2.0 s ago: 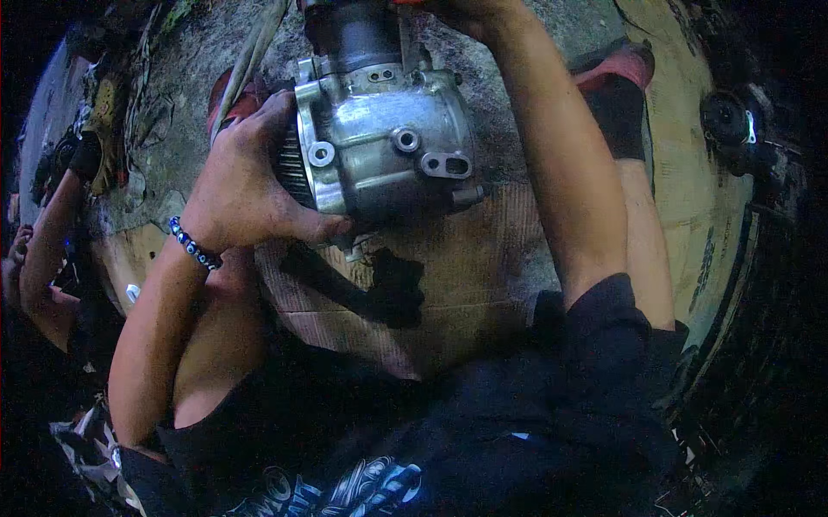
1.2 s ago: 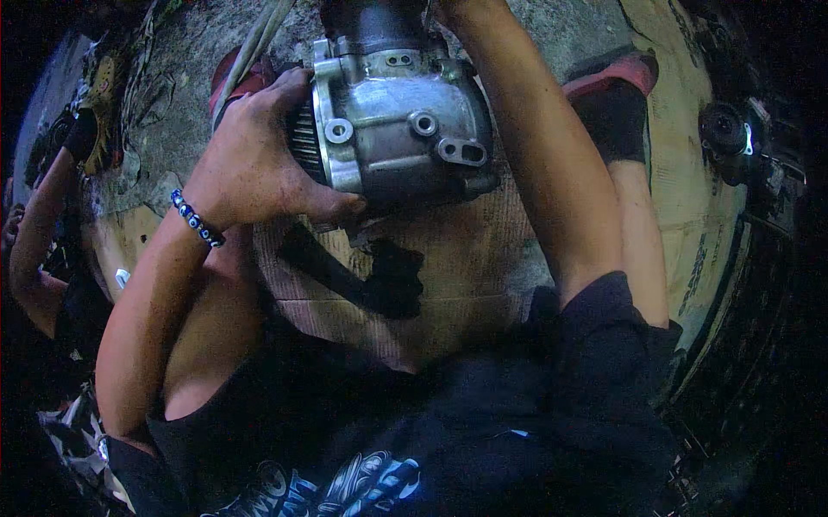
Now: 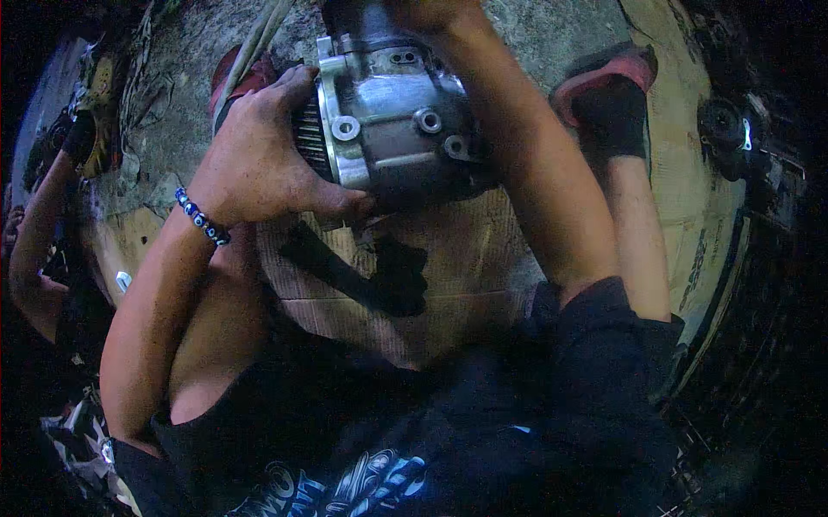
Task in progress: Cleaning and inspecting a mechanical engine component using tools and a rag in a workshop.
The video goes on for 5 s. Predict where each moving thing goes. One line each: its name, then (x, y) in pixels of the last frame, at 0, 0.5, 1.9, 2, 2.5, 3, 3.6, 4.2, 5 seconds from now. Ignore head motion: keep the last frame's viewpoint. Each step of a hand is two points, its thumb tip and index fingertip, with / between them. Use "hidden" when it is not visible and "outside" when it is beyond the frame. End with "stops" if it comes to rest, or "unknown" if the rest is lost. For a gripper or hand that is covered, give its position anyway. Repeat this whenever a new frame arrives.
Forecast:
red and black utility knife: hidden outside (468, 138) (463, 170) (486, 138) (507, 106) (553, 71) (543, 111) (534, 141)
right hand: outside (353, 10)/outside (423, 109)/(423, 80) (421, 131)/(420, 103) (437, 122)/(435, 90) (441, 98)/(443, 70) (555, 40)/(548, 34) (547, 133)/(551, 83) (499, 130)/(525, 121)

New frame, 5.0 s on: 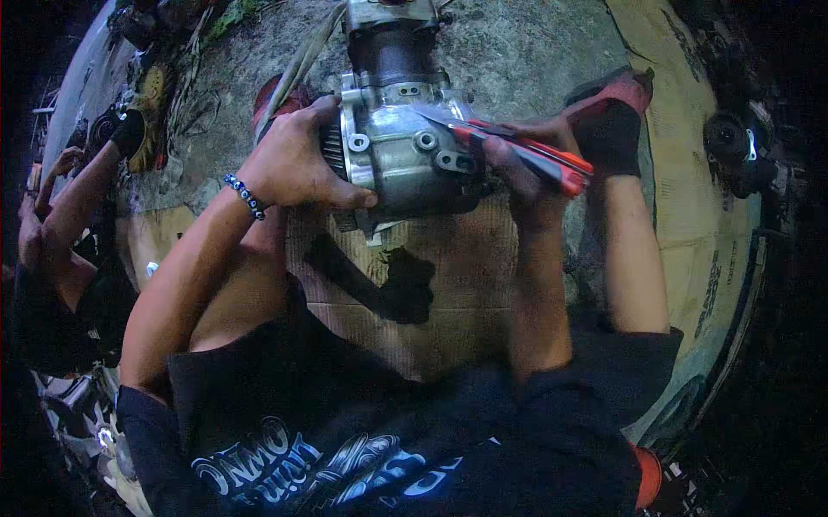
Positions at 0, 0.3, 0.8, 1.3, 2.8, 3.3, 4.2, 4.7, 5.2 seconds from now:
red and black utility knife: (517, 150) (502, 152) (486, 155) (494, 150) (465, 143) (460, 153) (494, 150) (506, 125) (493, 142)
left hand: (361, 195)/(348, 114) (359, 190)/(346, 112) (356, 188)/(339, 103) (358, 184)/(344, 105) (363, 184)/(339, 101) (365, 185)/(344, 104) (360, 183)/(338, 100) (357, 183)/(337, 101) (354, 182)/(330, 98)
right hand: (486, 140)/(511, 134) (464, 138)/(494, 132) (443, 138)/(479, 141) (456, 128)/(486, 134) (421, 134)/(461, 123) (421, 140)/(458, 131) (453, 131)/(483, 135) (459, 106)/(491, 113) (451, 129)/(488, 128)

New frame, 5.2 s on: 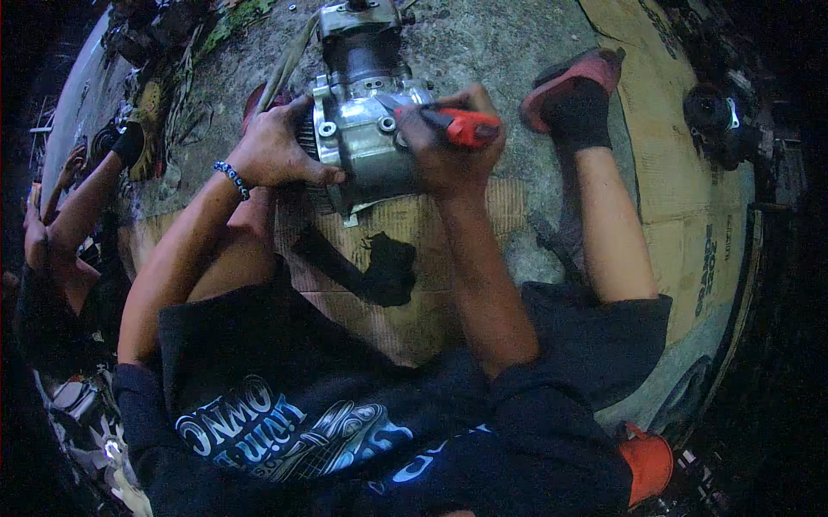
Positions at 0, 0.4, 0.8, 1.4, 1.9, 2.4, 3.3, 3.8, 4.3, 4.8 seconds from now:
red and black utility knife: (445, 121) (436, 130) (458, 123) (414, 144) (403, 156) (419, 133) (444, 112) (453, 107) (451, 106) (457, 95)
left hand: (329, 176)/(307, 103) (328, 175)/(308, 102) (331, 175)/(311, 98) (331, 178)/(315, 114) (330, 182)/(315, 109) (329, 181)/(314, 105) (330, 180)/(324, 105) stops
right hand: (404, 114)/(439, 110) (404, 124)/(434, 123) (420, 109)/(450, 115) (388, 119)/(418, 127) (377, 136)/(403, 124) (388, 112)/(413, 107) (409, 98)/(428, 100) (413, 99)/(426, 102) (410, 94)/(425, 100) (419, 78)/(435, 91)

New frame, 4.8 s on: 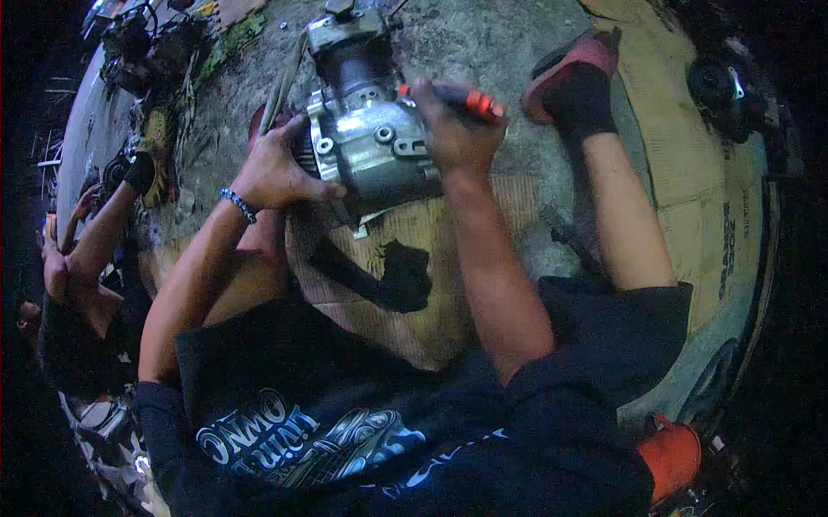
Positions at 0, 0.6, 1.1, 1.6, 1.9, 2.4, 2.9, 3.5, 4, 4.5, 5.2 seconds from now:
red and black utility knife: (450, 97) (404, 165) (437, 138) (426, 146) (438, 144) (451, 130) (450, 123) (454, 109) (454, 103) (452, 117) (414, 145)
right hand: (410, 86)/(429, 96) (384, 190)/(385, 143) (414, 146)/(438, 118) (401, 139)/(419, 119) (406, 137)/(424, 123) (410, 122)/(425, 112) (413, 114)/(430, 107) (410, 105)/(428, 102) (413, 103)/(432, 101) (418, 115)/(431, 107) (394, 167)/(404, 123)

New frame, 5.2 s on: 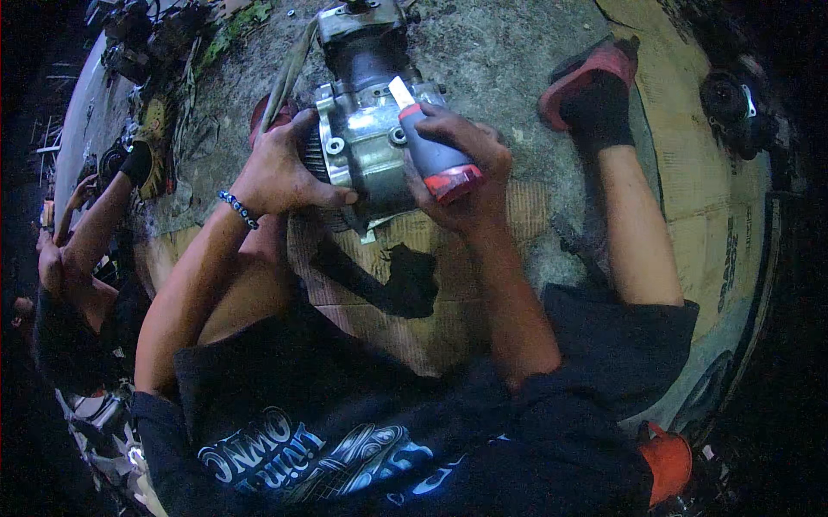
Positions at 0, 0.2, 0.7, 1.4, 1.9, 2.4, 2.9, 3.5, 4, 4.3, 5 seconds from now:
red and black utility knife: (433, 150) (430, 155) (435, 158) (408, 171) (440, 135) (457, 137) (487, 56) (426, 26) (392, 40) (382, 42) (407, 47)
right hand: (410, 172)/(424, 125) (410, 181)/(419, 132) (407, 184)/(425, 133) (390, 161)/(390, 134) (406, 146)/(423, 102) (414, 141)/(439, 105) (444, 52)/(481, 23) outside outside outside outside

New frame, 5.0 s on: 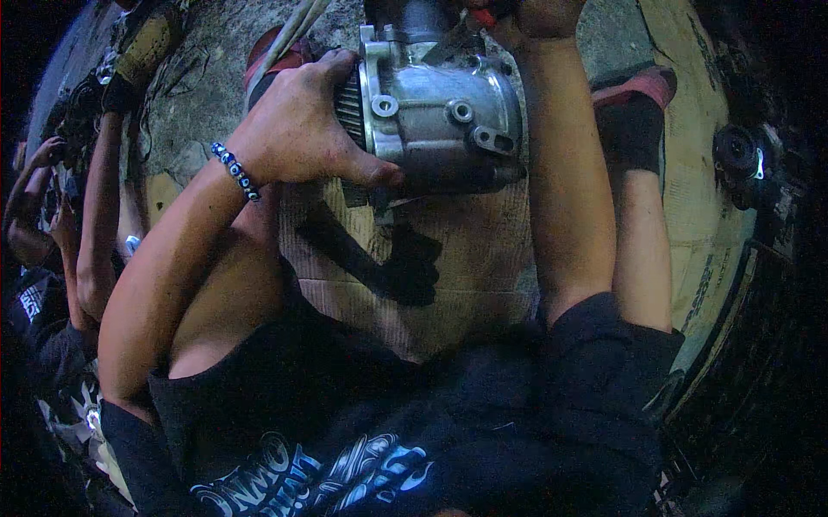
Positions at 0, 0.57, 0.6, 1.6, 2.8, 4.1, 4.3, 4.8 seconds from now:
red and black utility knife: (489, 13) (499, 17) (497, 14) (483, 20) (484, 12) (553, 41) (554, 52) (544, 52)
right hand: outside outside outside outside outside (519, 16)/(546, 26) (515, 39)/(538, 31) (519, 41)/(525, 35)

